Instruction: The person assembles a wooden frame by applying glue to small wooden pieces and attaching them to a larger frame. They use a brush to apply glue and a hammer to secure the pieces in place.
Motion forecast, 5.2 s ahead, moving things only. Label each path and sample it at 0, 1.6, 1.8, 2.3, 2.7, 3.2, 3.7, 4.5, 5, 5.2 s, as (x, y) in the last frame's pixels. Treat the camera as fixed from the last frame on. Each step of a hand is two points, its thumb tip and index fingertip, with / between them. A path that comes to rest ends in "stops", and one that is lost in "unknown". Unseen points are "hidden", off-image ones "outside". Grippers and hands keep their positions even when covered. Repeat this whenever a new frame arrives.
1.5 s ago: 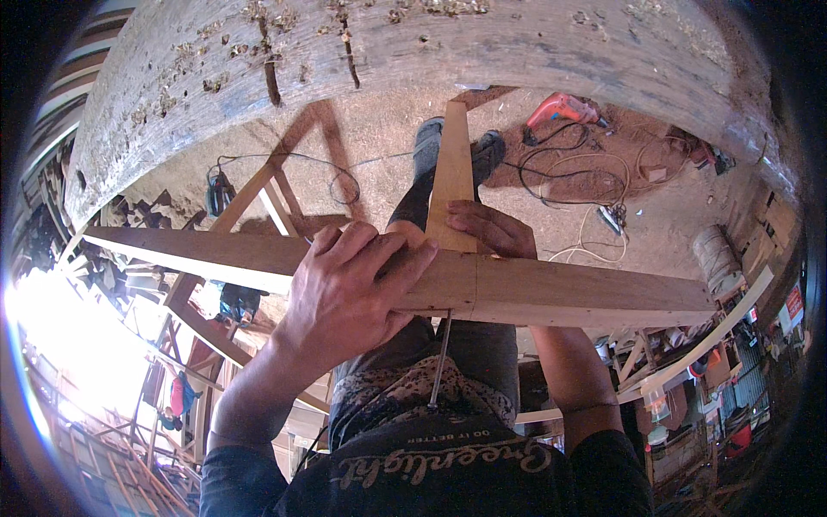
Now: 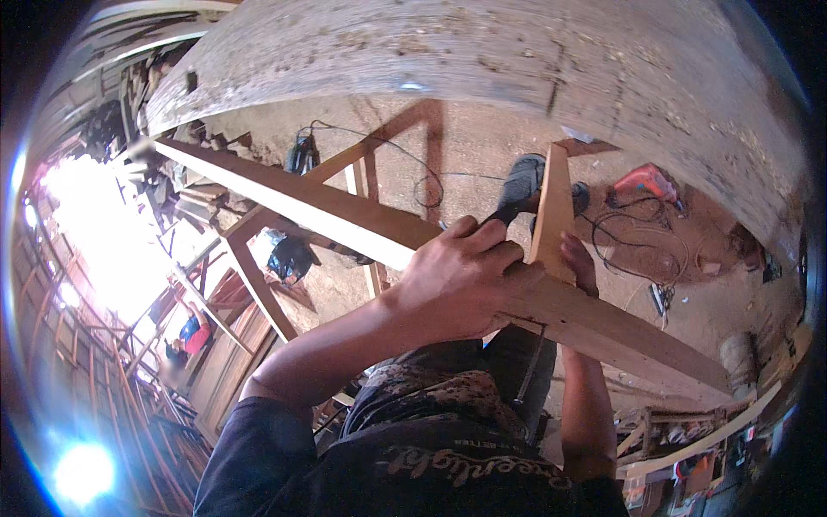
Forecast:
long wooden beam: (349, 220) (337, 169) (342, 167) (320, 157) (327, 159) (309, 166) (331, 218) (299, 191) (407, 172) (411, 166)
short wooden crosspiece: (554, 213) (530, 275) (542, 285) (536, 276) (536, 276) (527, 275) (547, 248) (570, 216) stops
long metal bolt: (530, 368) hidden hidden (615, 247) (619, 236) hidden hidden hidden hidden hidden
left hand: (502, 315)/(539, 271) (535, 270)/(545, 238) (542, 271)/(552, 237) (539, 263)/(546, 226) (540, 259)/(541, 228) (535, 257)/(537, 224) (520, 251)/(545, 227) (471, 193)/(506, 176) (471, 185)/(508, 160) (469, 184)/(505, 153)
right hand: (554, 274)/(567, 244) (602, 336)/(641, 311) (590, 288)/(617, 242) (582, 272)/(607, 220) (586, 265)/(612, 224) (582, 262)/(608, 227) (572, 332)/(602, 293) (560, 472)/(525, 460) (563, 467)/(542, 463) (560, 466)/(539, 464)

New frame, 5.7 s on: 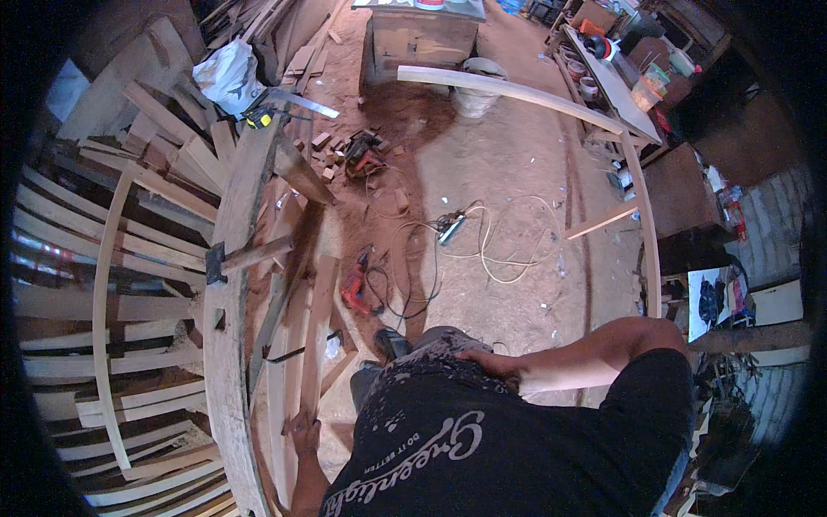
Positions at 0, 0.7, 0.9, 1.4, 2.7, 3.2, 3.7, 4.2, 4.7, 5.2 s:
long wooden beam: (305, 446) (304, 444) (305, 446) (304, 451) (300, 471) (297, 469) (306, 442) (305, 436) (311, 444) (285, 466)
short wooden crosspiece: (337, 370) (337, 370) (337, 370) (336, 372) (333, 370) (332, 369) (324, 371) (331, 388) (336, 398) (319, 407)
left hand: (318, 424)/(306, 409) (319, 425)/(309, 414) (318, 425)/(306, 409) (319, 425)/(305, 410) (317, 426)/(301, 406) (319, 424)/(303, 409) (318, 419)/(313, 411) (324, 415)/(312, 405) (330, 415)/(316, 400) (304, 425)/(289, 410)
right hand: (455, 355)/(444, 378) (456, 353)/(446, 377) (456, 352)/(446, 377) (456, 351)/(448, 377) (452, 349)/(446, 379) (449, 351)/(440, 379) (430, 364)/(424, 390) (374, 374)/(368, 337) (341, 408)/(336, 369) (332, 404)/(326, 375)

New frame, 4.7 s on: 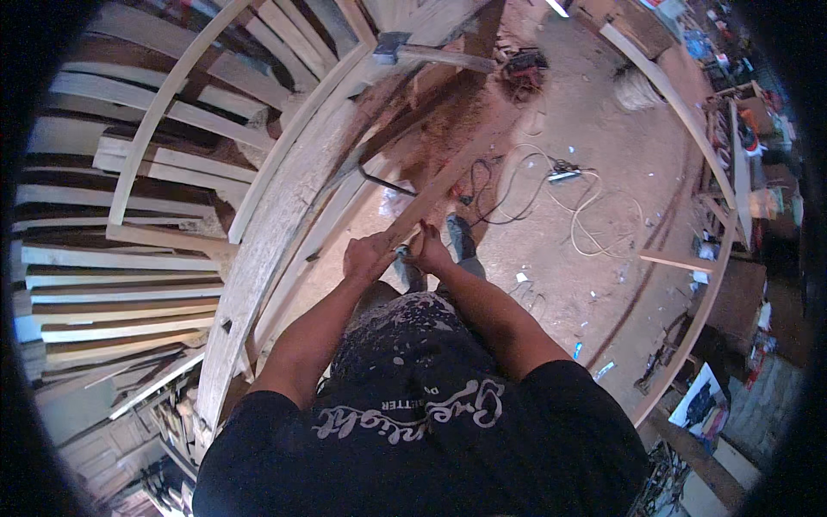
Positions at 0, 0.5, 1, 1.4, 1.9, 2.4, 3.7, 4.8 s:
long wooden beam: (354, 278) (317, 286) (290, 305) (308, 317) (299, 313) (305, 301) (319, 304) (362, 264)
short wooden crosspiece: (417, 242) (401, 241) (432, 213) (478, 173) (411, 160) (399, 163) stops
left hand: (396, 258)/(390, 236) (372, 250)/(362, 228) (360, 246)/(349, 221) (375, 267)/(363, 239) (365, 266)/(351, 235) (367, 255)/(355, 232) (351, 208)/(340, 193) (324, 178)/(295, 157)
right hand: (403, 260)/(422, 220) (402, 248)/(414, 218) (438, 213)/(451, 197) (482, 161)/(491, 150) (394, 152)/(407, 132) (353, 240)/(343, 221) (407, 221)/(386, 201) (406, 231)/(396, 218)

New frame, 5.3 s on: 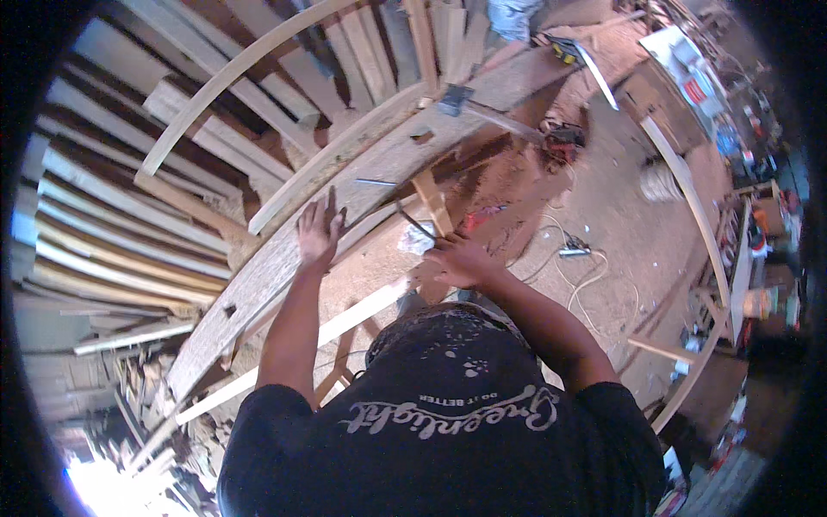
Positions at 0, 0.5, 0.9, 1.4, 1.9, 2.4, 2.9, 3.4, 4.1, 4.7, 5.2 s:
long wooden beam: (351, 317) (337, 329) (332, 329) (287, 331) (264, 350) (245, 309) (282, 244) (289, 225) (276, 255) (273, 264) (278, 259)
long metal bolt: (376, 181) (376, 181) (376, 181) (376, 181) (376, 181) (376, 181) (376, 181) (373, 180) (442, 199) (508, 120) (495, 94)
left hand: (339, 219)/(325, 196) (306, 208)/(305, 202) (306, 221)/(297, 210) (247, 319)/(224, 343) (255, 343)/(251, 359) (226, 303)/(221, 330) (284, 272)/(253, 248) (272, 266)/(248, 243) (253, 299)/(236, 275) (254, 305)/(234, 281) (262, 308)/(230, 282)
right hand: (441, 278)/(428, 256) (444, 279)/(432, 256) (442, 279)/(431, 253) (425, 249)/(415, 218) (430, 243)/(425, 208) (413, 194)/(406, 161) (359, 154)/(388, 141) (388, 184)/(390, 175) (457, 207)/(455, 204) (512, 133)/(513, 124) (510, 99)/(509, 94)

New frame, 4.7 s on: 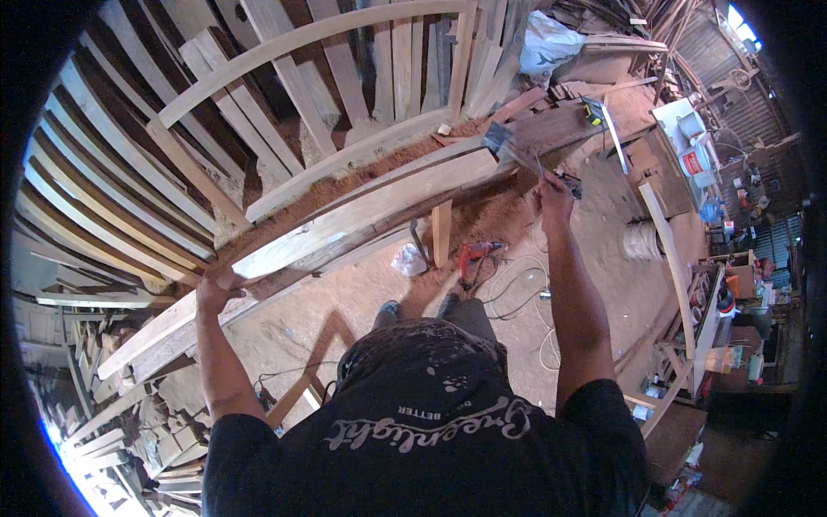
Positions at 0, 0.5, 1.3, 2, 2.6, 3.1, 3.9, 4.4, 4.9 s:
long wooden beam: (271, 257) (279, 257) (279, 258) (280, 252) (274, 257) (283, 241) (303, 230) (265, 250) (262, 265)
long metal bolt: (539, 168) (526, 139) hidden hidden hidden hidden hidden hidden hidden
left hand: (244, 296)/(226, 266) (255, 302)/(227, 267) (259, 275)/(243, 258) (258, 256)/(245, 263) (260, 260)/(245, 263) (261, 262)/(241, 252) (229, 291)/(210, 272) (224, 299)/(207, 273) (231, 297)/(215, 283)
right hand: (539, 181)/(541, 172) (537, 147)/(537, 142) (379, 253)/(380, 224) (333, 238)/(350, 199) (314, 258)/(324, 224) (330, 258)/(336, 250) (330, 232)/(337, 199) (331, 235)/(338, 200) (339, 231)/(341, 197)

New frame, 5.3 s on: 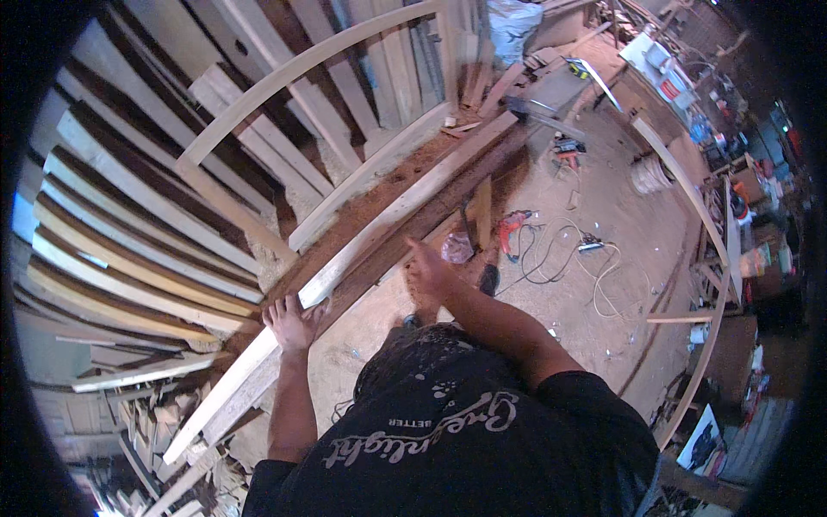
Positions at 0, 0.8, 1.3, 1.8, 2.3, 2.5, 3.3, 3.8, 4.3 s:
long wooden beam: (329, 275) (357, 232) (345, 211) stops
left hand: (319, 308)/(292, 295) (391, 318)/(369, 295) (471, 358)/(457, 346) (545, 307)/(533, 303) (628, 290)/(618, 293) (635, 278)/(617, 289) (632, 285)/(616, 288) (635, 288)/(623, 302) (646, 296)/(641, 297)
right hand: (405, 245)/(411, 232) (382, 272)/(379, 274) (554, 396)/(554, 398) (565, 388)/(567, 389) (605, 364)/(602, 367) (608, 358)/(606, 357) (667, 298)/(666, 299) (668, 279)/(670, 289) (658, 297)/(656, 301)

